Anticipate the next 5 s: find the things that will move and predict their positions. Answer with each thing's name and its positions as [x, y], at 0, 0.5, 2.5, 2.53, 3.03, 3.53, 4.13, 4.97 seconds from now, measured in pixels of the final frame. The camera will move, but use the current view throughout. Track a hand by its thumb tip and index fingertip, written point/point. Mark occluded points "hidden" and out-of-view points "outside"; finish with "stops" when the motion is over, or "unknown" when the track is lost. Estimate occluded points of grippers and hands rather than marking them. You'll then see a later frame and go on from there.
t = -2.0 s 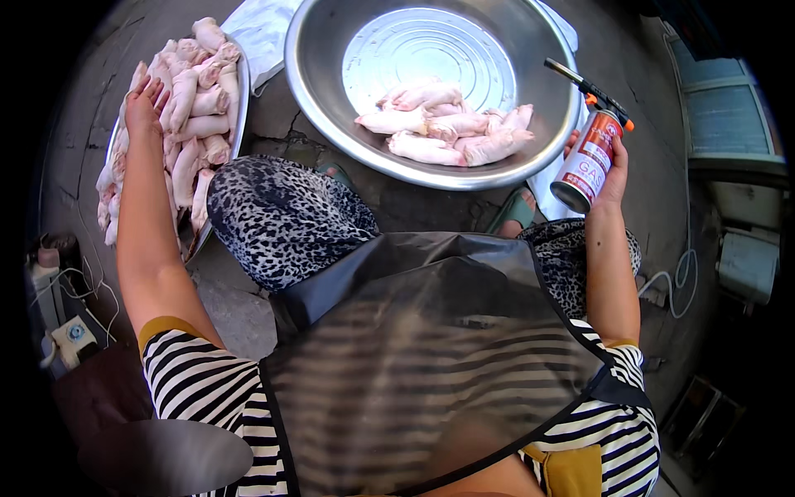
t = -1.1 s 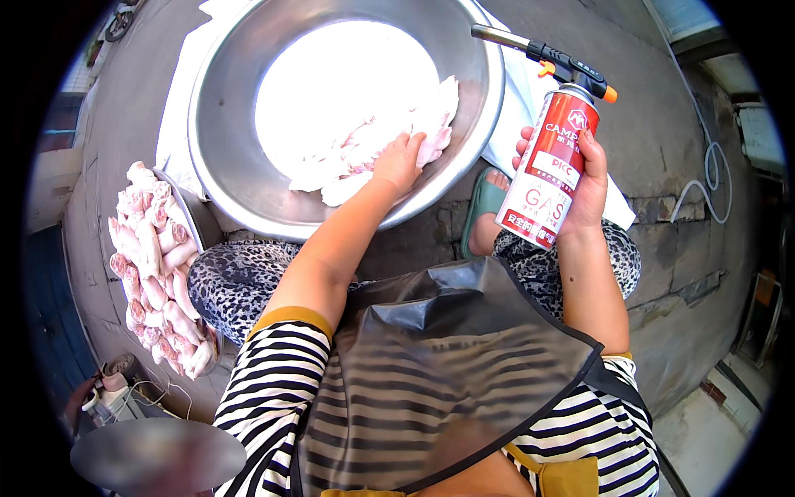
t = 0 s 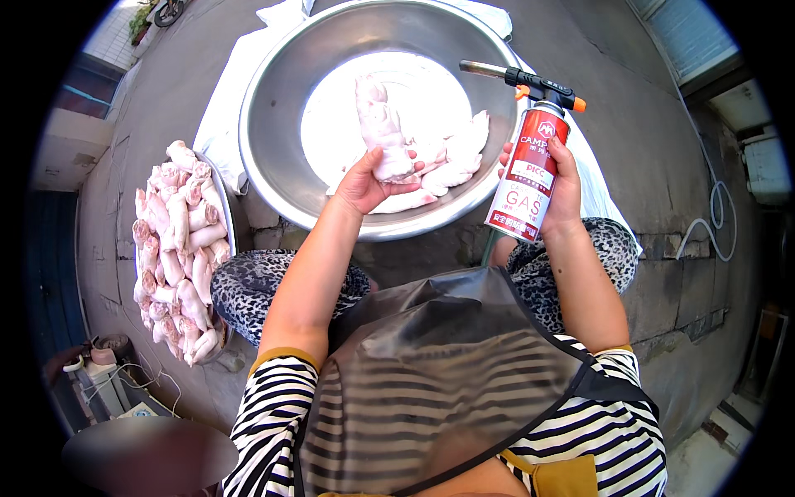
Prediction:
red gas canister with torch head: [530, 171] [509, 193] [510, 204] [511, 204] [512, 203] [513, 202] [509, 205] [508, 206]
pale pig trotter: [383, 128] [323, 159] [338, 153] stops
left hand: [387, 151]/[405, 140] [296, 185]/[295, 148] [297, 170]/[304, 141] stops
right hand: [554, 136]/[521, 135] [520, 158]/[487, 163] [518, 161]/[481, 174] [518, 161]/[481, 174] unknown

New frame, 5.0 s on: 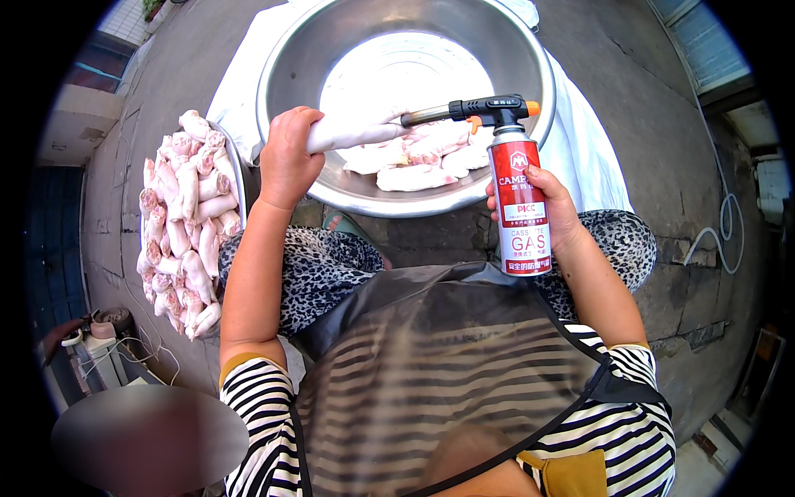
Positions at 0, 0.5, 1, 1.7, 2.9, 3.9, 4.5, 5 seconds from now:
red gas canister with torch head: [520, 203] [521, 202] [521, 201] hidden [543, 156] [564, 154] [554, 146] [528, 138]
pale pig trotter: [353, 130] [352, 129] [353, 129] [353, 127] [161, 186] hidden [209, 187] [209, 187]

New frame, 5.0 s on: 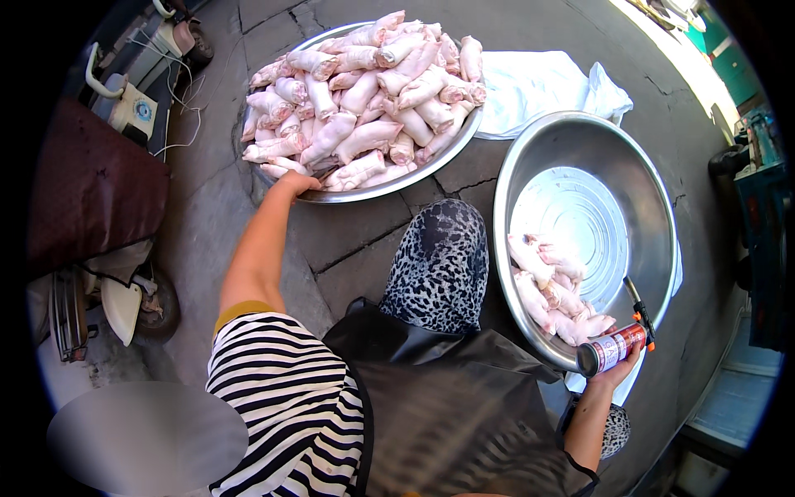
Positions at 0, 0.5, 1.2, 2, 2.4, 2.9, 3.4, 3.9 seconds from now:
red gas canister with torch head: [612, 349] [613, 351] [610, 368] [613, 373] [607, 378] [605, 378] [611, 369] [606, 367]
pale pig trotter: [528, 260] [528, 260] [528, 260] [528, 260] [511, 262] [517, 268] [600, 251] [592, 264]
thin brown smartphone: [311, 184] [323, 142] [362, 49] hidden hidden hidden hidden hidden
left hand: [320, 186]/[304, 187] [297, 150]/[300, 155] [357, 39]/[329, 46] [541, 205]/[537, 192] [502, 248]/[487, 249] [520, 255]/[507, 249] [585, 240]/[579, 239] [548, 260]/[570, 231]
right hand: [641, 340]/[626, 326] [641, 343]/[623, 329] [637, 360]/[622, 350] [641, 370]/[627, 353] [633, 376]/[619, 360] [631, 376]/[617, 361] [638, 370]/[624, 354] [632, 365]/[617, 350]

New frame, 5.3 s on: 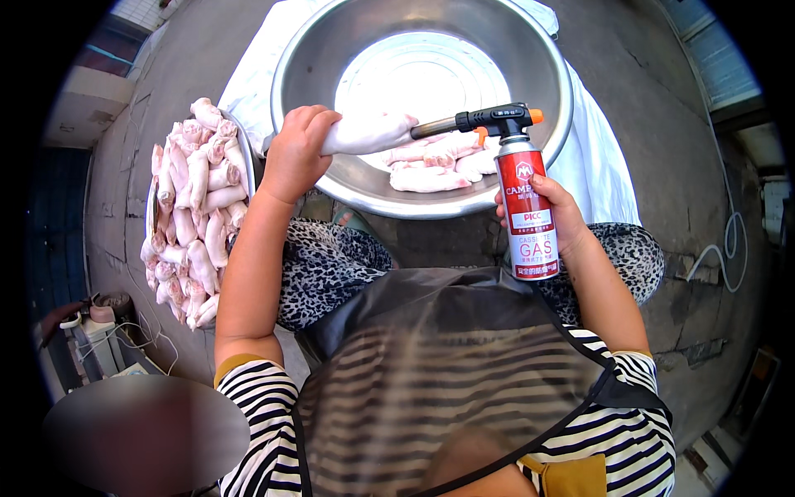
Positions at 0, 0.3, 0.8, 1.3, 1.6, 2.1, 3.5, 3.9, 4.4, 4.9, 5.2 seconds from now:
pale pig trotter: [366, 133] [382, 151] [361, 131] [362, 132] [363, 138] [367, 145] [361, 138] stops
left hand: [322, 145]/[337, 119] [332, 156]/[347, 129] [317, 150]/[328, 122] [316, 149]/[330, 120] [319, 148]/[333, 123] [325, 158]/[339, 131] [319, 154]/[322, 128] stops
right hand: [536, 174]/[504, 182] [549, 164]/[514, 168] [553, 168]/[518, 172] [545, 173]/[510, 179] [539, 174]/[509, 180] [545, 175]/[512, 180] stops

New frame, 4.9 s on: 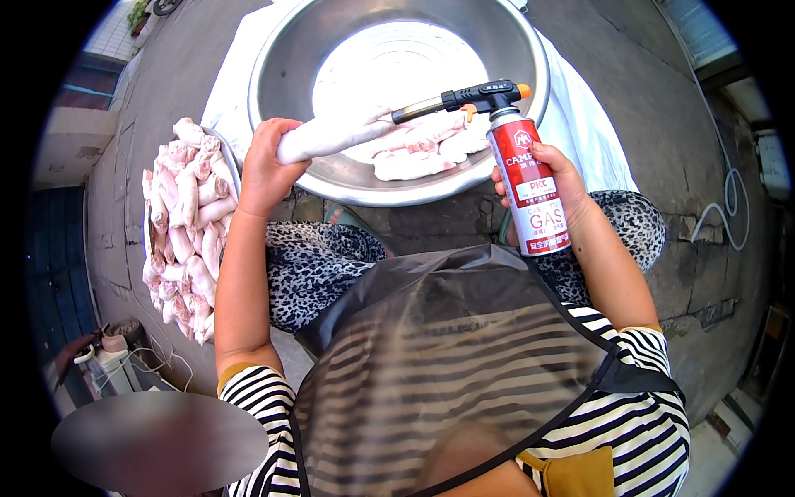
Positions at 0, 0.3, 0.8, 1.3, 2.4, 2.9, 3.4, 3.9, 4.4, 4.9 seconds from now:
red gas canister with torch head: [530, 183] [530, 183] [529, 184] [527, 170] [514, 173] [517, 180] [507, 180] [504, 179] [507, 181] [511, 183]
pale pig trotter: [334, 134] [334, 134] [336, 136] [352, 129] [407, 153] stops
left hand: [304, 160]/[299, 127] [304, 159]/[298, 128] [303, 160]/[299, 130] [334, 150]/[323, 133] [384, 177]/[385, 156] [381, 159]/[376, 153] [378, 165]/[372, 160] [379, 166]/[373, 162] stops
right hand: [534, 142]/[499, 154] [534, 142]/[499, 155] [532, 145]/[497, 155] [531, 132]/[504, 144] [513, 142]/[500, 156] [515, 143]/[499, 161] [506, 143]/[493, 160] stops

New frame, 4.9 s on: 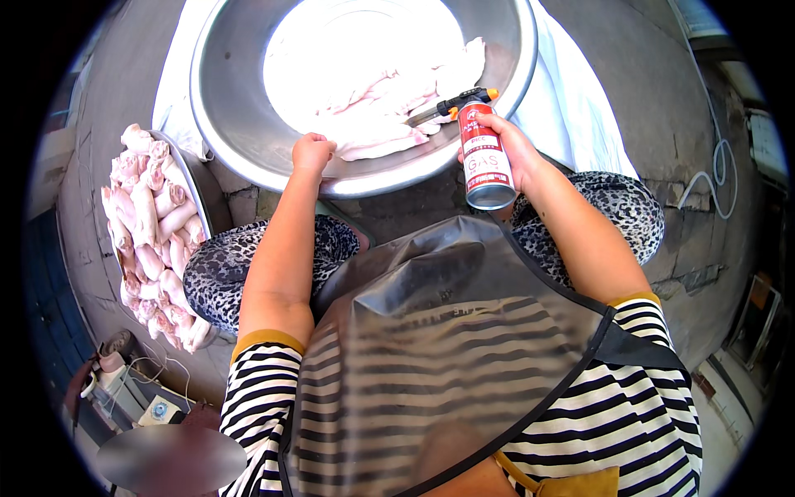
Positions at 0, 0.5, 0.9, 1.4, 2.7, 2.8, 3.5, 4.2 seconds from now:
red gas canister with torch head: [486, 153] [489, 155] [489, 155] [490, 156] [489, 155] [490, 155] [508, 141] [489, 132]
pale pig trotter: [368, 129] [368, 129] [368, 129] [368, 129] [368, 129] [368, 129] [351, 124] [354, 125]
left hand: [334, 145]/[328, 143] [332, 145]/[326, 143] [331, 145]/[326, 143] [332, 144]/[326, 143] [334, 136]/[328, 135] [335, 131]/[330, 130] [376, 115]/[342, 134] [376, 144]/[353, 142]
right hand: [477, 114]/[465, 132] [478, 117]/[467, 135] [481, 117]/[468, 136] [479, 118]/[467, 136] [479, 117]/[467, 135] [482, 116]/[469, 132] [516, 103]/[500, 113] [486, 96]/[474, 109]

